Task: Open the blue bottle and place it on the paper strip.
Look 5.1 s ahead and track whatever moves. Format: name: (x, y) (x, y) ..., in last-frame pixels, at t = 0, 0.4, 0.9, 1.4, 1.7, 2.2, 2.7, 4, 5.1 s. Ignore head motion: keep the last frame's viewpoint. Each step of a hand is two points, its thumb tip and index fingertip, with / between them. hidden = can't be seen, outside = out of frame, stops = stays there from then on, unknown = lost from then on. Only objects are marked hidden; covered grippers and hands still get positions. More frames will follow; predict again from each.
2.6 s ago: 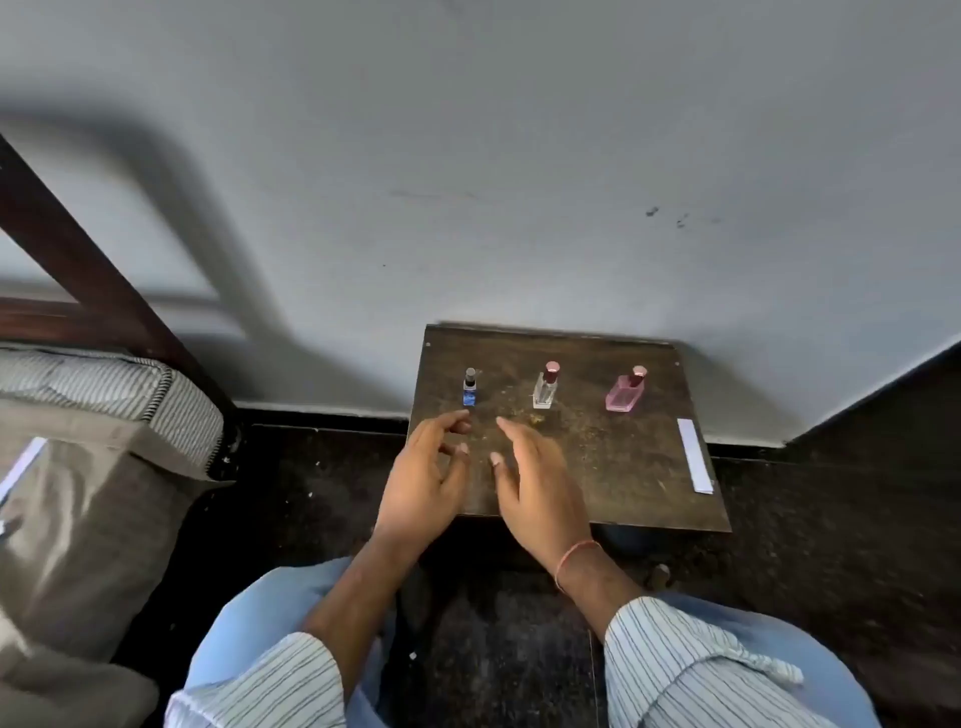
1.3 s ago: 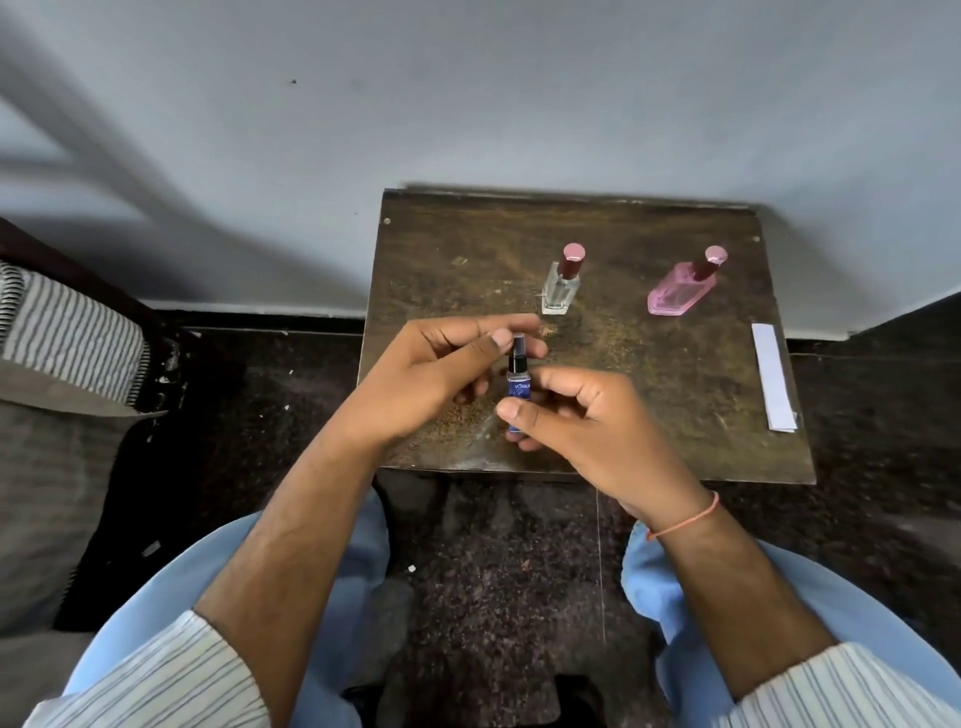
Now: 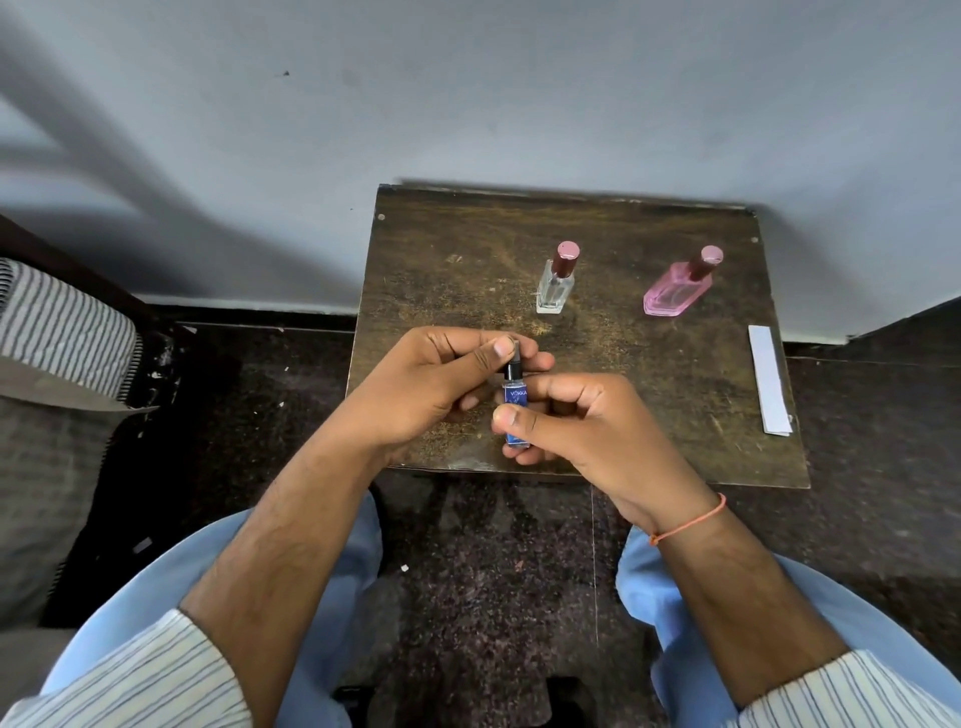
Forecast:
small blue spray bottle: (515, 396) (500, 401) (524, 386) (545, 404) stops
small clear plastic cap: (512, 347) (482, 310) (451, 279) (456, 283) (449, 287) stops
folded stack of white paper strips: (769, 380) (769, 380) (769, 380) (769, 380) (769, 380) (769, 380) (769, 380) (602, 308) (512, 323)
left hand: (496, 346)/(523, 351) (465, 305)/(493, 308) (449, 280)/(453, 261) (457, 280)/(460, 267) (452, 285)/(455, 271) (471, 282)/(457, 230) (528, 317)/(539, 334) (554, 319)/(570, 313) (523, 318)/(533, 302)
right hand: (505, 419)/(498, 404) (490, 429)/(487, 408) (512, 417)/(510, 387) (534, 423)/(533, 390) (538, 421)/(535, 387) (542, 426)/(541, 369) (724, 382)/(744, 363) (614, 353)/(619, 330) (593, 356)/(585, 334)

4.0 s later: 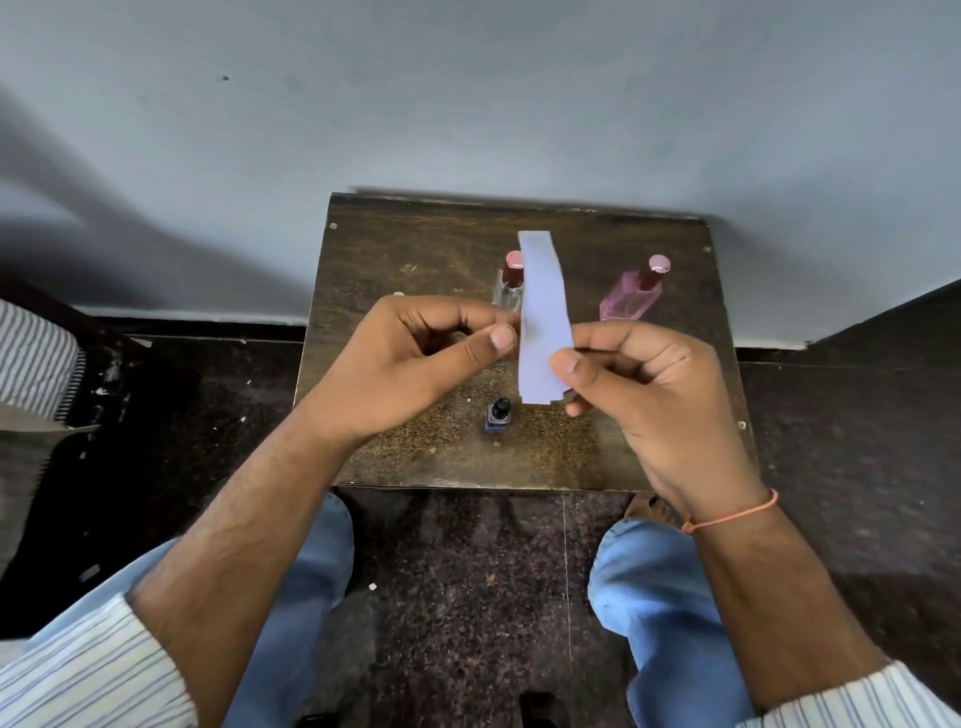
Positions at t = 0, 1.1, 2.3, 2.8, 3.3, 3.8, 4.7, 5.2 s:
folded stack of white paper strips: (544, 318) (456, 333) (454, 327) (445, 334) (434, 343) (421, 355) (387, 336) (401, 331)
single white paper strip: hidden (497, 327) (483, 391) (529, 384) (542, 402) (558, 396) (501, 309) (514, 289)
left hand: (498, 330)/(516, 323) (470, 328)/(481, 312) (469, 338)/(486, 373) (492, 352)/(495, 387) (489, 346)/(507, 391) (449, 293)/(498, 335) (407, 272)/(467, 295) (421, 274)/(488, 281)
right hand: (560, 364)/(563, 340) (537, 368)/(526, 346) (508, 380)/(504, 344) (507, 369)/(506, 344) (515, 366)/(514, 342) (565, 352)/(557, 327) (532, 348)/(499, 329) (429, 363)/(435, 373)

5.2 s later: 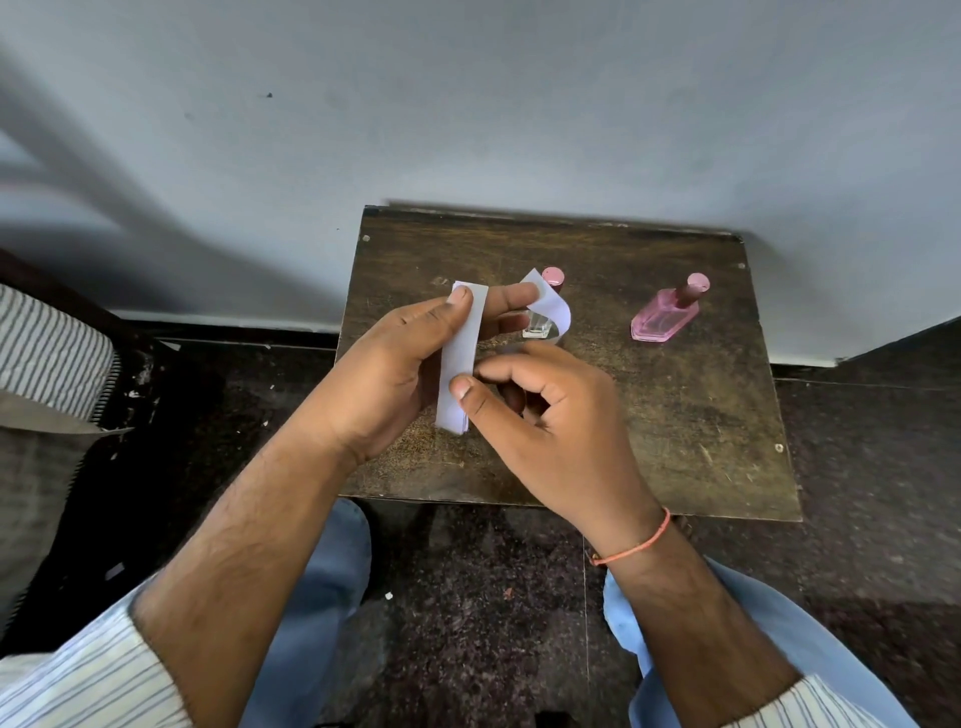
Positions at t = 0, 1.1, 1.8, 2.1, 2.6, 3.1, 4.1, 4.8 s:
small blue spray bottle: (531, 433) (531, 433) (531, 433) (531, 433) (552, 407) (591, 398) (543, 395) (571, 393)
folded stack of white paper strips: (461, 357) (723, 426) (760, 418) (753, 413) stops
single white paper strip: (554, 308) (470, 361) (462, 372) (458, 380) (482, 399) (523, 424) (483, 352) (487, 363)
left hand: (461, 291)/(527, 299) (468, 338)/(464, 298) (463, 349)/(451, 290) (464, 354)/(451, 299) (489, 384)/(481, 313) (522, 417)/(524, 333) (481, 346)/(493, 360) (486, 350)/(494, 371)
right hand: (467, 380)/(471, 389) (718, 430)/(713, 437) (738, 413)/(768, 412) (602, 448)/(608, 396) (536, 411)/(528, 410) (536, 391)/(536, 395) (527, 406)/(531, 359) (533, 405)/(534, 365)

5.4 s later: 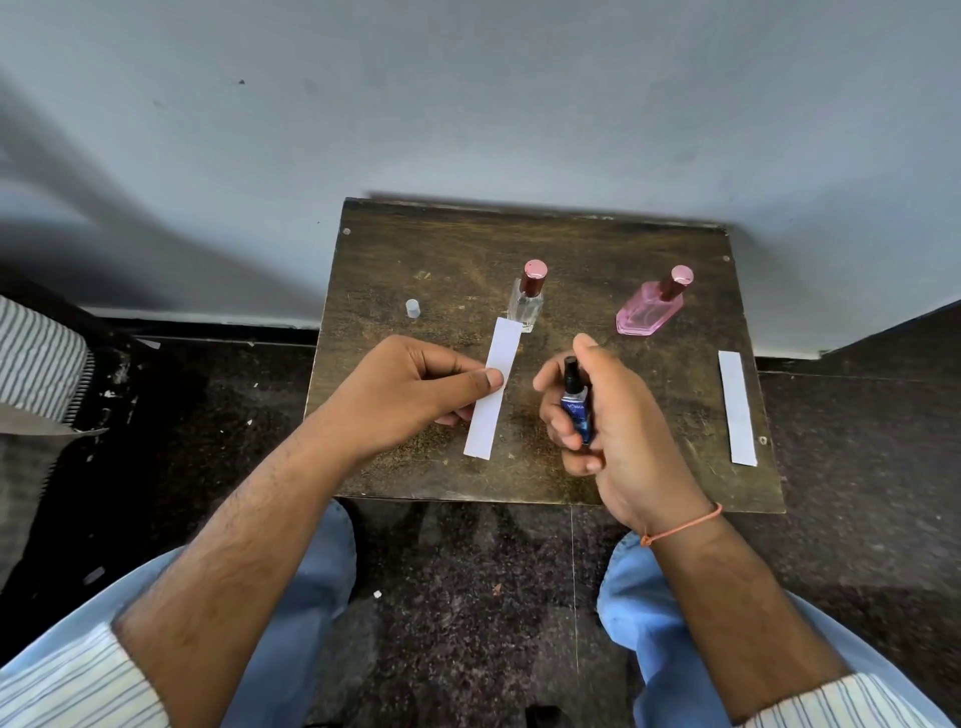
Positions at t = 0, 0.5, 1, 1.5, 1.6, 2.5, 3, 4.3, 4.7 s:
single white paper strip: (493, 387) (512, 411) (507, 411) (504, 410) (506, 407) (499, 403) (475, 395) (429, 382) (429, 377)
left hand: (492, 377)/(499, 388) (509, 400)/(517, 406) (508, 401)/(515, 407) (509, 401)/(520, 403) (507, 400)/(519, 402) (504, 395)/(515, 395) (479, 387)/(488, 399) (427, 378)/(408, 366) (431, 369)/(410, 369)
right hand: (578, 337)/(538, 385) (580, 352)/(563, 320) (562, 358)/(561, 300) (555, 363)/(562, 295) (555, 362)/(558, 295) (553, 349)/(545, 307) (572, 352)/(557, 302) (567, 356)/(551, 315) (565, 354)/(550, 312)

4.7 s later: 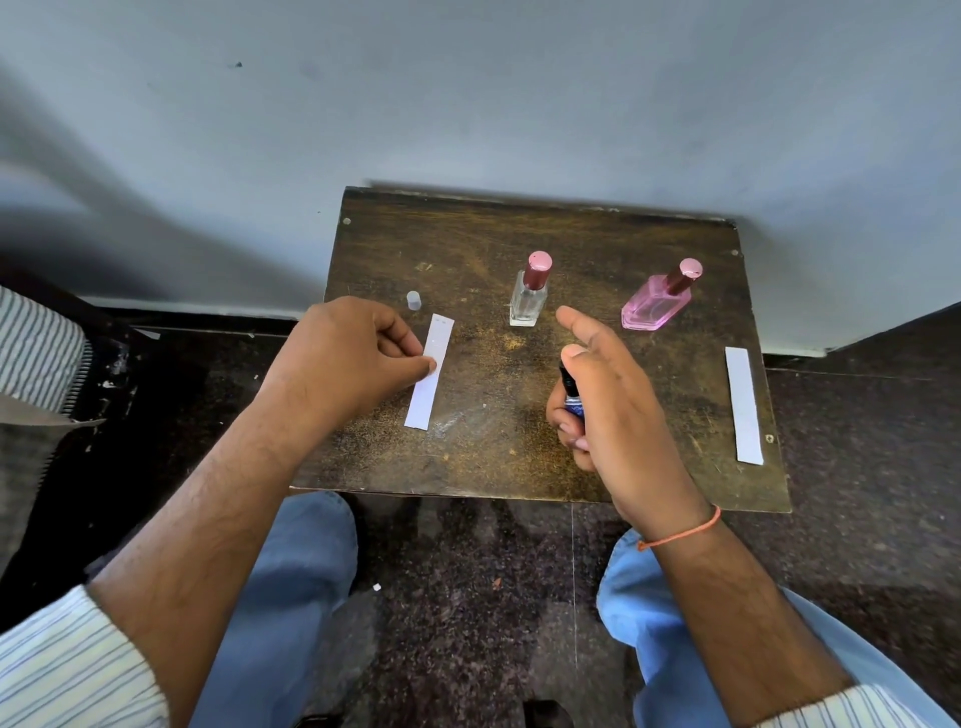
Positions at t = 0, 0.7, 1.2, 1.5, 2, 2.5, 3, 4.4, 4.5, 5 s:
small blue spray bottle: (574, 399) (561, 379) (547, 375) (540, 386) (517, 395) (511, 374) (520, 371) (433, 307) stops
small clear plastic cap: (414, 300) (411, 283) (495, 346) (495, 361) (481, 371) (473, 346) (484, 343) (435, 282) stops
left hand: (432, 362)/(411, 363) (421, 289)/(415, 284) (484, 364)/(495, 338) (481, 377)/(495, 345) (468, 386)/(484, 358) (433, 342)/(440, 282) (441, 345)/(443, 302) (419, 305)/(427, 288) stops
right hand: (569, 348)/(554, 306) (539, 386)/(544, 381) (527, 383)/(531, 348) (516, 396)/(520, 351) (493, 406)/(503, 347) (488, 384)/(496, 346) (498, 380)/(506, 341) (446, 310)/(449, 277) (445, 309)/(448, 276) (441, 315)/(441, 283)

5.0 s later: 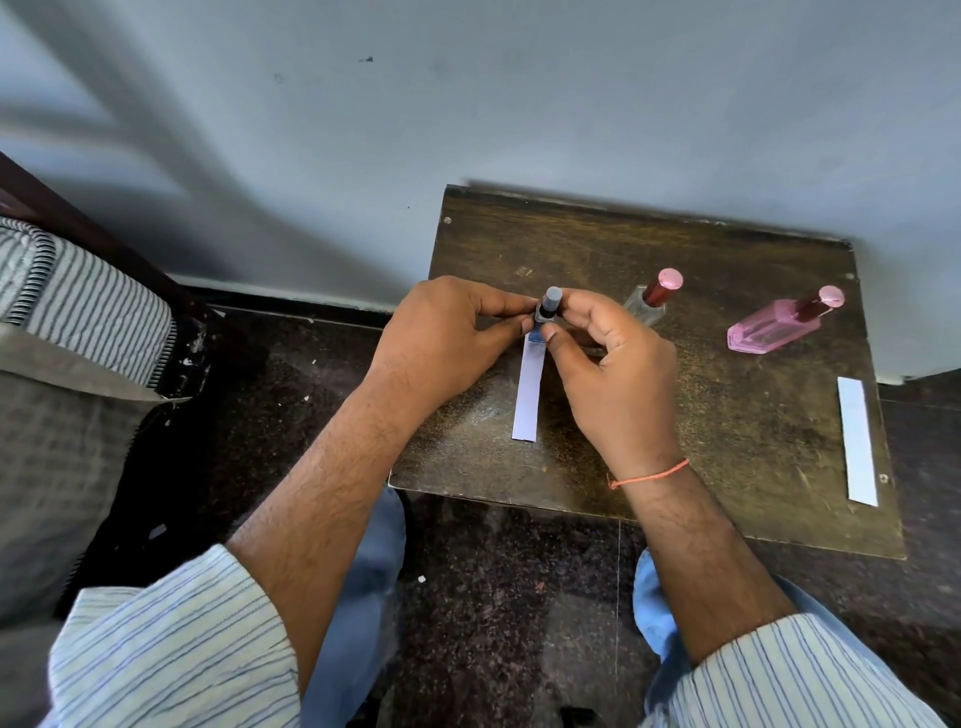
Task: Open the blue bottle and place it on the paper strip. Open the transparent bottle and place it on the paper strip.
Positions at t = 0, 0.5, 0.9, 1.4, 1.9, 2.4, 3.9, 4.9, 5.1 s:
folded stack of white paper strips: (857, 440) (857, 440) (857, 440) (857, 440) (861, 441) (889, 439) (682, 414) (680, 448) (687, 461)
single white paper strip: (530, 384) (541, 362) stops
left hand: (528, 317)/(535, 302) (520, 316)/(528, 303) (510, 321)/(498, 332) (645, 414)/(606, 431) (705, 422)/(680, 439) (711, 417)/(660, 426) (657, 414)/(642, 425) (673, 419)/(677, 429) (669, 421)/(680, 424)
right hand: (553, 326)/(556, 293) (552, 340)/(558, 298) (567, 359)/(575, 315) (649, 389)/(654, 358) (846, 433)/(897, 398) (877, 442)/(892, 429) (729, 426)/(734, 403) (703, 421)/(698, 402) (718, 412)/(707, 392)

